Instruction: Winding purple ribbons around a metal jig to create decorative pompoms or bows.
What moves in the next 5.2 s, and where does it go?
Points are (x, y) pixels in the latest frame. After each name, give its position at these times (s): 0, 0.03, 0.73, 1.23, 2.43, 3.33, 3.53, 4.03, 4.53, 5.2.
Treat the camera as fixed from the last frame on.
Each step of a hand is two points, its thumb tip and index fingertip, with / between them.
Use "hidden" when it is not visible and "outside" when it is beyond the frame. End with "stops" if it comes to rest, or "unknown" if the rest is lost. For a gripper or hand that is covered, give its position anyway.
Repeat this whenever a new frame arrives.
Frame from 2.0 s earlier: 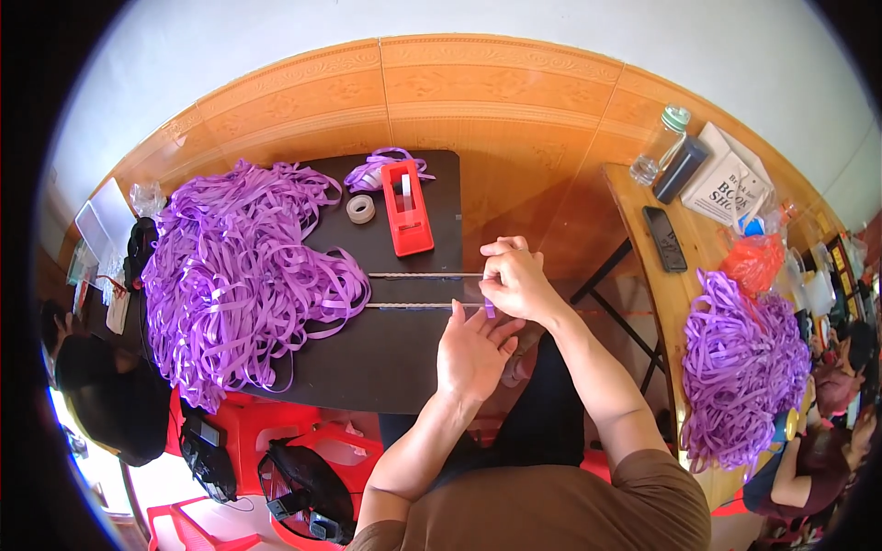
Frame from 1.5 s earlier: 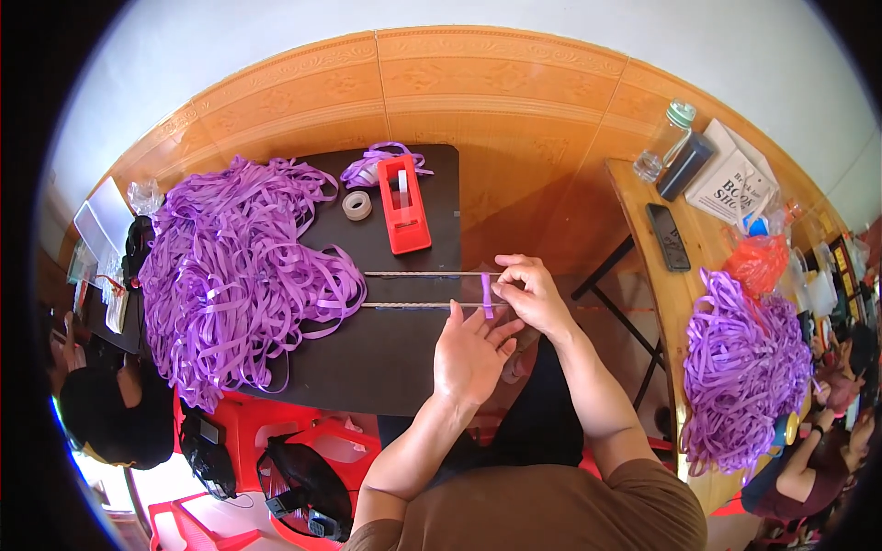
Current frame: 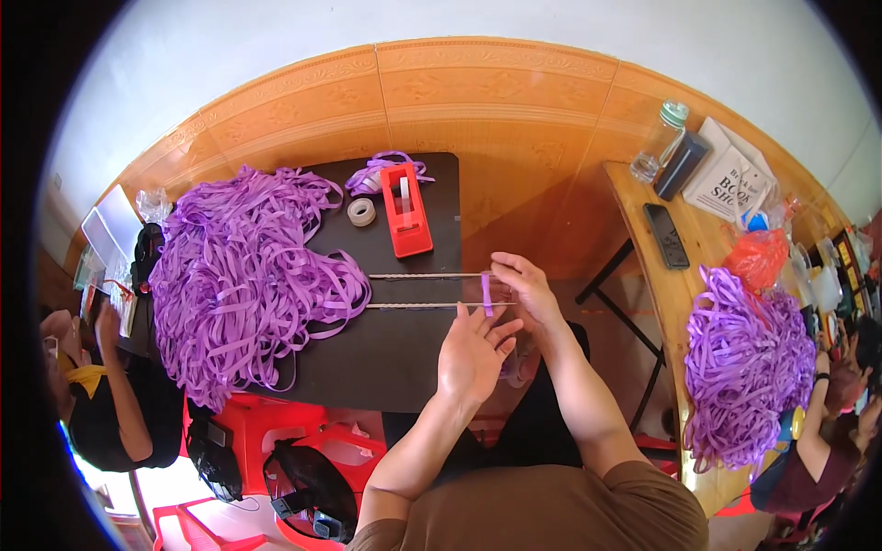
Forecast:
small wound purple ribbon bundle: (487, 293) (486, 295) (533, 305) hidden hidden hidden hidden hidden hidden hidden
long purple ribbon strip: hidden hidden hidden hidden hidden hidden hidden hidden (215, 138) (449, 260)
left hand: (459, 306)/(498, 301) (460, 306)/(497, 300) (526, 321)/(554, 322) (554, 485)/outside (426, 338)/(415, 343) (272, 214)/(272, 219) (251, 179)/(250, 189) (294, 237)/(300, 233) (201, 47)/(225, 44) (422, 128)/(420, 163)
right hand: (497, 264)/(494, 255) (494, 266)/(491, 257) (524, 280)/(523, 276) (529, 305)/(528, 299) (541, 331)/(541, 326) (560, 352)/(560, 349) (553, 348)/(552, 345) (535, 358)/(537, 353) (532, 351)/(529, 348) (490, 347)/(480, 341)

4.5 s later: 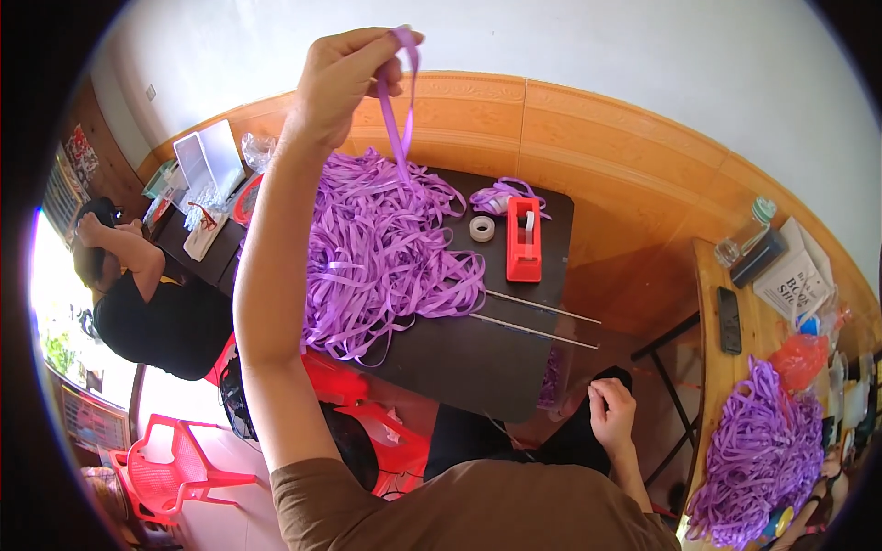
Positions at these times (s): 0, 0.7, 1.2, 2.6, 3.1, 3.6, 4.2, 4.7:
long purple ribbon strip: (395, 131) (569, 301) (622, 384) (603, 365) (602, 348) (594, 372) (592, 378) (581, 378)
left hand: (401, 40)/(419, 45) (579, 188)/(570, 217) (622, 379)/(642, 364) (597, 370)/(600, 375) (611, 332)/(622, 337) (601, 356)/(604, 364) (594, 368)/(592, 376) (609, 363)/(608, 369)
right hand: (595, 390)/(595, 387) (572, 378)/(566, 371) (638, 379)/(641, 371) (620, 367)/(625, 364) (596, 378)/(598, 380) (616, 380)/(625, 357) (607, 372)/(609, 359) (609, 365)/(612, 357)

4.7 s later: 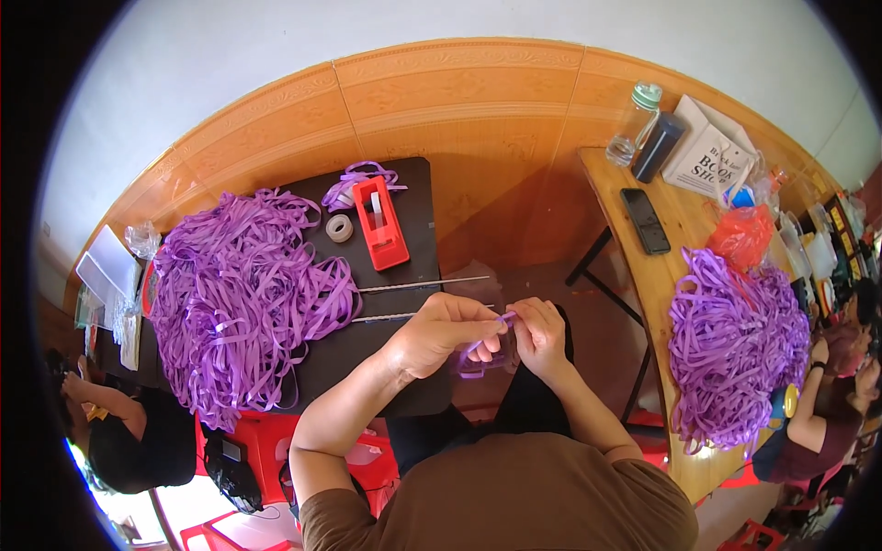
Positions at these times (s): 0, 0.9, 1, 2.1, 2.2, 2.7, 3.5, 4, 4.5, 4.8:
long purple ribbon strip: (482, 347) (534, 355) (534, 355) (505, 300) (504, 304) (506, 298) (496, 383) (502, 353) (484, 285) (482, 289)
left hand: (497, 326)/(502, 332) (501, 410)/(511, 416) (497, 412)/(508, 417) (426, 286)/(441, 288) (430, 267)/(444, 270) (477, 298)/(486, 306) (497, 321)/(494, 342) (350, 260)/(370, 264) (265, 284)/(271, 276) (268, 290)/(274, 282)
right hand: (516, 318)/(514, 310) (563, 300)/(565, 297) (566, 299)/(568, 296) (574, 321)/(579, 327) (559, 337)/(565, 338) (553, 333)/(556, 313) (512, 339)/(514, 330) (659, 256)/(650, 248) (710, 288)/(704, 280) (709, 288)/(702, 279)

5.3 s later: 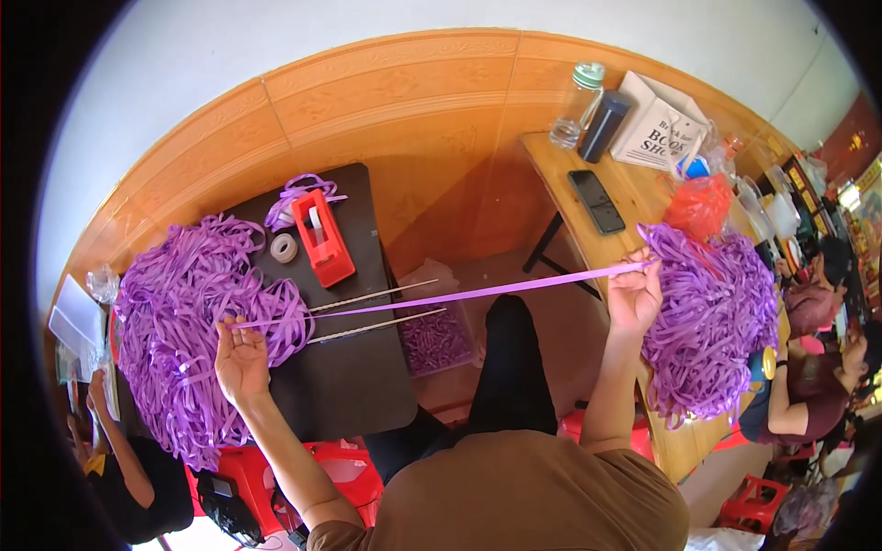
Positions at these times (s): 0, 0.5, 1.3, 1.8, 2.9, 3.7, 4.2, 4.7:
long purple ribbon strip: (448, 298) (448, 305) (424, 343) (462, 360) (447, 362) (444, 364) (447, 367) (450, 368)
left hand: (218, 329)/(223, 319) (208, 342)/(212, 333) (226, 341)/(230, 341) (303, 332)/(295, 332) (436, 356)/(431, 352) (438, 368)/(440, 360) stops
right hand: (661, 264)/(650, 253) (654, 265)/(643, 256) (666, 270)/(658, 265) (662, 268)/(655, 267) (460, 352)/(453, 344) (458, 367)/(453, 356) (463, 365)/(451, 356) (470, 364)/(462, 357)

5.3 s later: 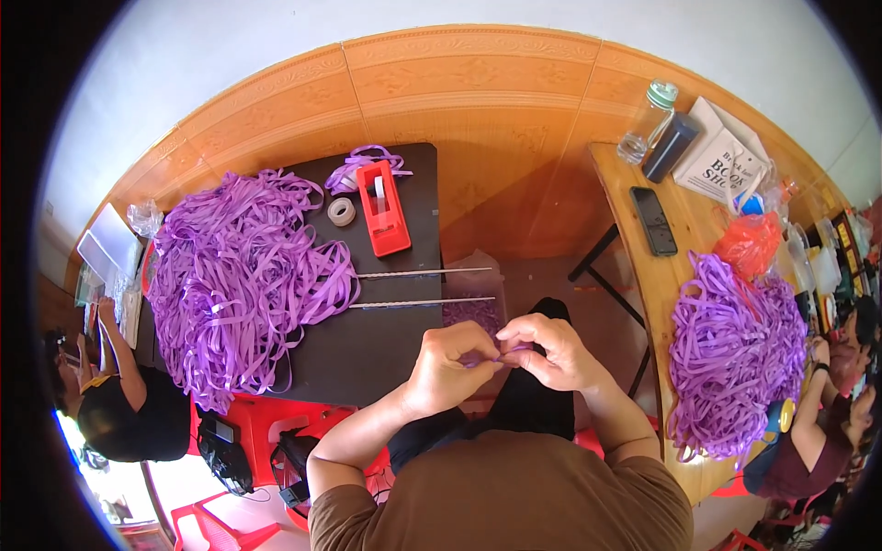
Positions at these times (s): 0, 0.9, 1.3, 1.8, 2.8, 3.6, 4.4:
long purple ribbon strip: (496, 360) (509, 316) (492, 286) (495, 292) (475, 310) (474, 328) (474, 339)
left hand: (494, 362)/(494, 356) (502, 339)/(512, 342) (501, 311)/(505, 305) (508, 304)/(514, 305) (479, 340)/(489, 339) (482, 387)/(482, 379) (479, 384)/(472, 374)
right hand: (510, 362)/(504, 342) (514, 294)/(516, 283) (482, 258)/(481, 249) (463, 275)/(458, 272) (470, 342)/(468, 337) (478, 395)/(475, 397) (473, 417)/(470, 412)

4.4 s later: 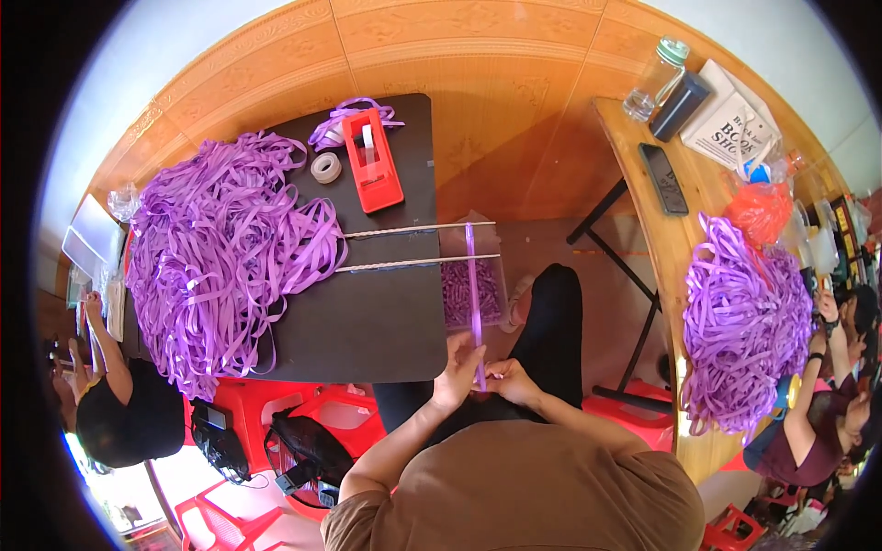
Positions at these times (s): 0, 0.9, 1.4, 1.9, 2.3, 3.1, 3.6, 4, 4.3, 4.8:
long purple ribbon strip: (475, 303) (477, 305) (479, 298) (469, 269) (471, 212) (471, 246) (473, 277) (476, 281) (476, 284) (477, 262)
left hand: (482, 351)/(474, 341) (483, 371)/(489, 367) (483, 375)/(489, 369) (479, 365)/(490, 343) (494, 317)/(500, 301) (474, 253)/(480, 244) (479, 335)/(492, 334) (480, 349)/(494, 353) (480, 356)/(491, 364) (485, 344)/(487, 329)
right hand: (476, 387)/(473, 382) (496, 311)/(488, 299) (483, 334)/(476, 319) (493, 221)/(474, 212) (459, 177)/(455, 185) (474, 276)/(474, 276) (506, 297)/(505, 289) (489, 322)/(481, 311) (488, 330)/(481, 321) (491, 262)/(480, 259)

